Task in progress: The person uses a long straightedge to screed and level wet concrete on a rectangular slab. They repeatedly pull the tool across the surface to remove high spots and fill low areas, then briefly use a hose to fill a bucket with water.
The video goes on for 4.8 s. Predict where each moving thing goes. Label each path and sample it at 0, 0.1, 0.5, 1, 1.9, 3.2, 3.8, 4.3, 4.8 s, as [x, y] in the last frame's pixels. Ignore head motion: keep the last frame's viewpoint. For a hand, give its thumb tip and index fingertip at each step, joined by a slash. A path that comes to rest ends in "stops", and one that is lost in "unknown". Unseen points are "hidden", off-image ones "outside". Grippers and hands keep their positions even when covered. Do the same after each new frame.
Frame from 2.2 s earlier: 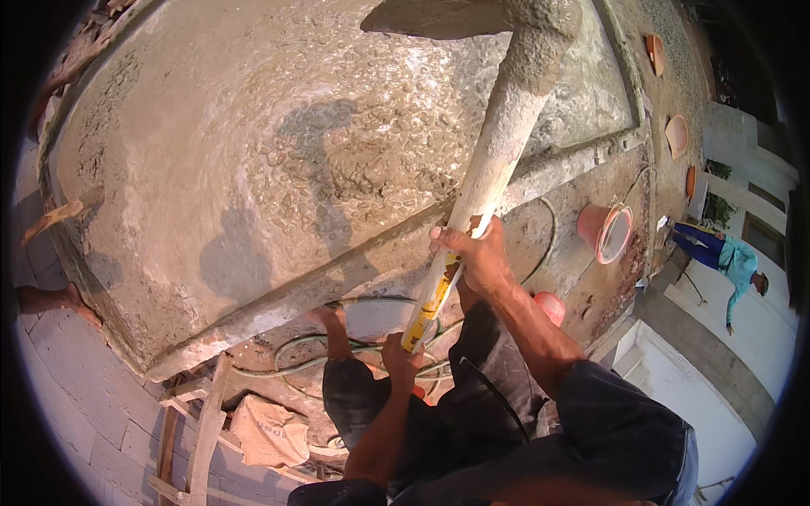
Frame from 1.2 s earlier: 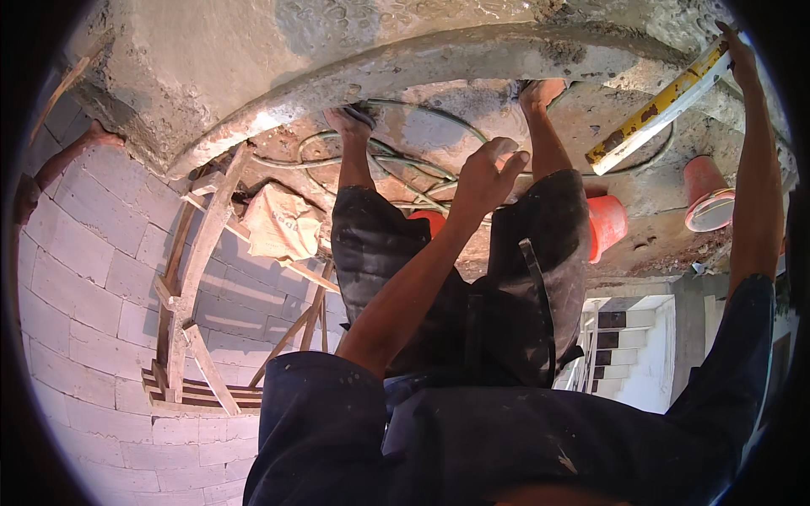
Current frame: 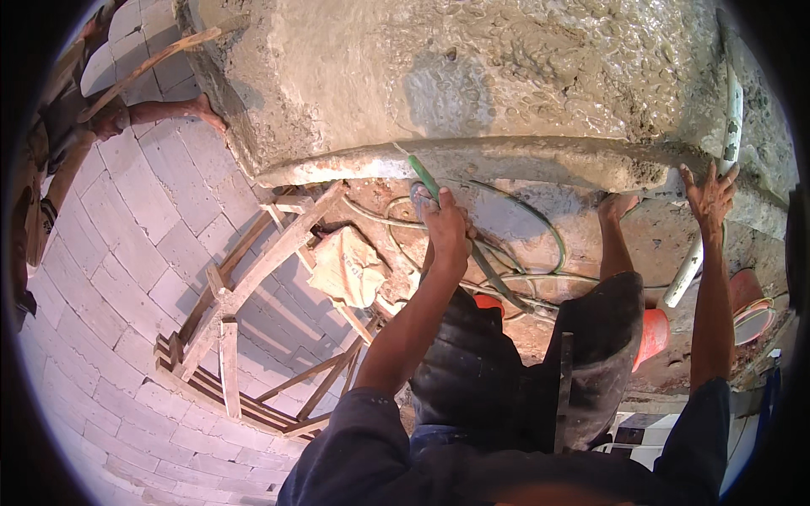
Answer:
green garden hose: [462, 234] [459, 210] [469, 188] [427, 161] [385, 228] [653, 238] [636, 323] [634, 242] [618, 247]
left hand: [442, 189]/[450, 203] [428, 157]/[441, 169] [414, 109]/[427, 118] [353, 133]/[381, 130] [393, 323]/[403, 319] [356, 399]/[387, 398] [332, 397]/[363, 387] [337, 379]/[367, 379] [343, 394]/[373, 391]
right hand: [684, 169]/[713, 158] [686, 171]/[713, 161] [534, 254]/[527, 239] [490, 215]/[505, 228] [422, 317]/[466, 316] [609, 329]/[609, 306] [592, 373]/[584, 347] [593, 299]/[586, 294] [584, 311]/[584, 297]

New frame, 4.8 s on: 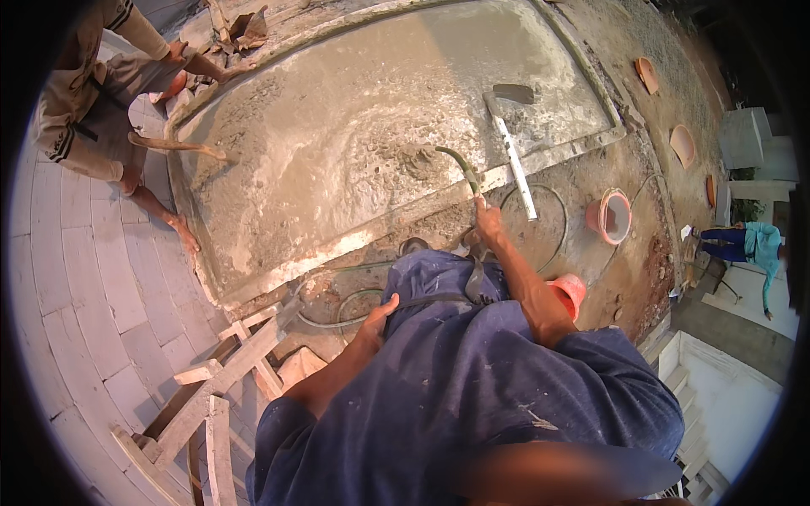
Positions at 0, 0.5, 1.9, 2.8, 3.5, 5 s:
green garden hose: [473, 181] [486, 182] [521, 194] [585, 147] [433, 150] [649, 343]
left hand: [398, 291]/[413, 304] [395, 292]/[404, 303] [394, 284]/[408, 300] [394, 278]/[402, 294] [393, 354]/[407, 369] [420, 298]/[420, 306]
right hand: [476, 196]/[480, 215] [487, 197]/[490, 215] [513, 215]/[510, 224] [566, 170]/[550, 181] [443, 181]/[446, 194] [648, 355]/[639, 364]

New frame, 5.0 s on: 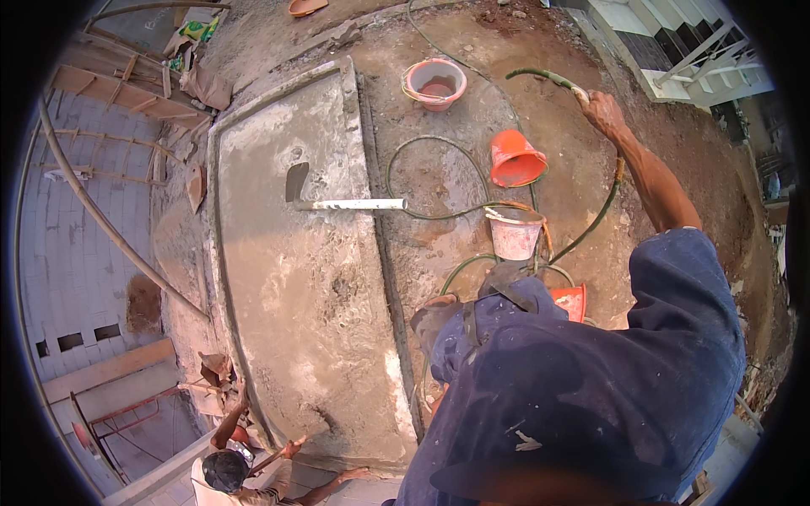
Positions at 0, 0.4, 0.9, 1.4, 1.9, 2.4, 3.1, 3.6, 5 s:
green garden hose: [563, 83] outside [462, 35] [430, 50] [435, 71] [439, 79] [446, 49] [438, 72] [436, 63]
left hand: [410, 373]/[423, 370] [425, 321]/[436, 318] [405, 288]/[415, 284] [481, 279]/[480, 289] [518, 228]/[518, 249] [505, 205]/[508, 225] [430, 106]/[433, 113] [443, 150]/[446, 157] [430, 70]/[429, 64]
right hand: [577, 91]/[591, 101] outside [465, 38]/[485, 35] [435, 50]/[440, 45] [443, 68]/[438, 62] [441, 71]/[435, 66] [436, 74]/[438, 69] [441, 72]/[434, 61] [526, 188]/[518, 171]

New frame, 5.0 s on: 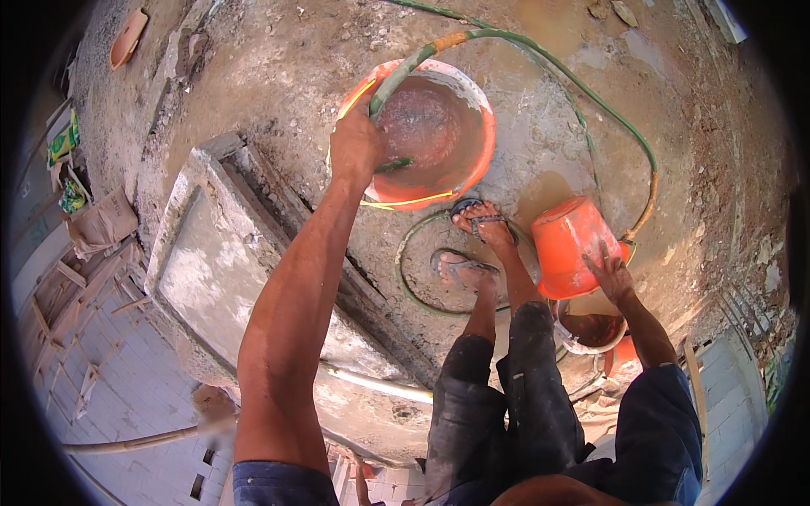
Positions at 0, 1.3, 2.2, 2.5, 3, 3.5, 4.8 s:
hoe with white and yellow handle: [373, 383] [373, 383] [373, 383] [373, 383] [373, 383] [373, 383] [319, 360]
green garden hose: [386, 89] [510, 95] outside outside outside [487, 303] [487, 303]
orange bucket with yellow handle: [578, 248] outside outside stops
left hand: [384, 127]/[369, 100] [477, 133]/[474, 107] [479, 301]/[462, 284] [499, 339]/[485, 339] [500, 332]/[493, 326] [508, 335]/[502, 332] [318, 408]/[320, 387]
right hand: [601, 276]/[590, 249] [525, 6]/[537, 3] outside outside outside outside [321, 418]/[303, 405]

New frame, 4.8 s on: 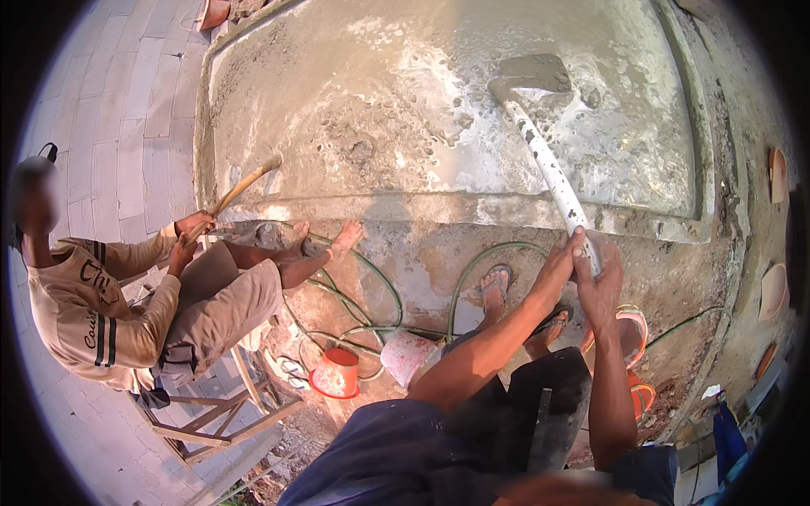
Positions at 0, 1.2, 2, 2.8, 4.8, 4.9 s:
hoe with white and yellow handle: [551, 171] [648, 230] [639, 209] [536, 190] [483, 211] [498, 204]
left hand: [576, 229]/[585, 243] [529, 350]/[521, 352] [586, 246]/[575, 268] [556, 171]/[537, 165] [474, 181]/[474, 186] [498, 183]/[494, 186]
right hand: [584, 255]/[598, 234] [689, 291]/[686, 256] [676, 253]/[678, 234] [596, 328]/[607, 308] [586, 302]/[588, 295] [596, 312]/[595, 303]

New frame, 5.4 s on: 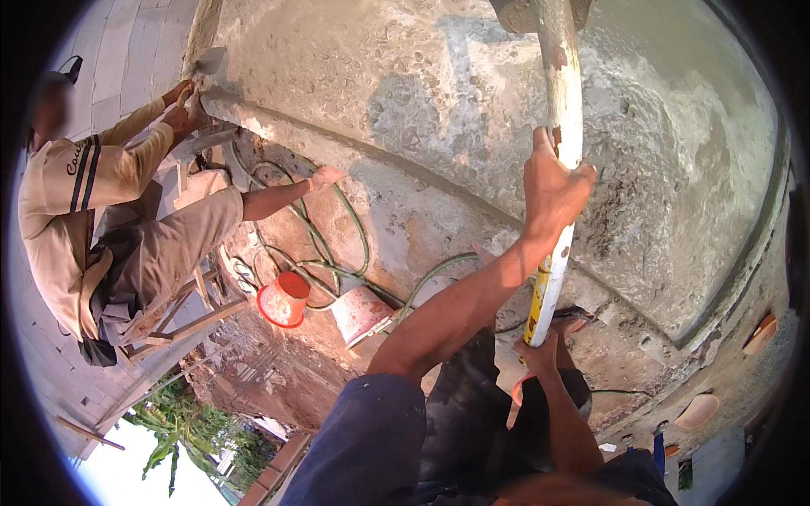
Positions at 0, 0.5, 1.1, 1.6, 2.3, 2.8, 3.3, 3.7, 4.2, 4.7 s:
hoe with white and yellow handle: [563, 164] [444, 150] [550, 263] [581, 325] [633, 149] [587, 261] [651, 325] [729, 243] [646, 218] [525, 242]
left hand: [585, 166]/[563, 140] [435, 109]/[420, 110] [563, 238]/[551, 231] [608, 333]/[601, 327] [650, 105]/[635, 96] [604, 234]/[591, 213] [643, 374]/[635, 327] [635, 317]/[630, 293] [559, 312]/[557, 288] [423, 353]/[422, 333]
right hand: [515, 344]/[523, 337] [478, 302]/[482, 299] [577, 397]/[586, 381] [552, 454]/[562, 450] [564, 285]/[562, 280] [516, 403]/[522, 394] [602, 359]/[627, 348] [748, 205]/[747, 209] [664, 172]/[662, 177] [541, 206]/[537, 211]

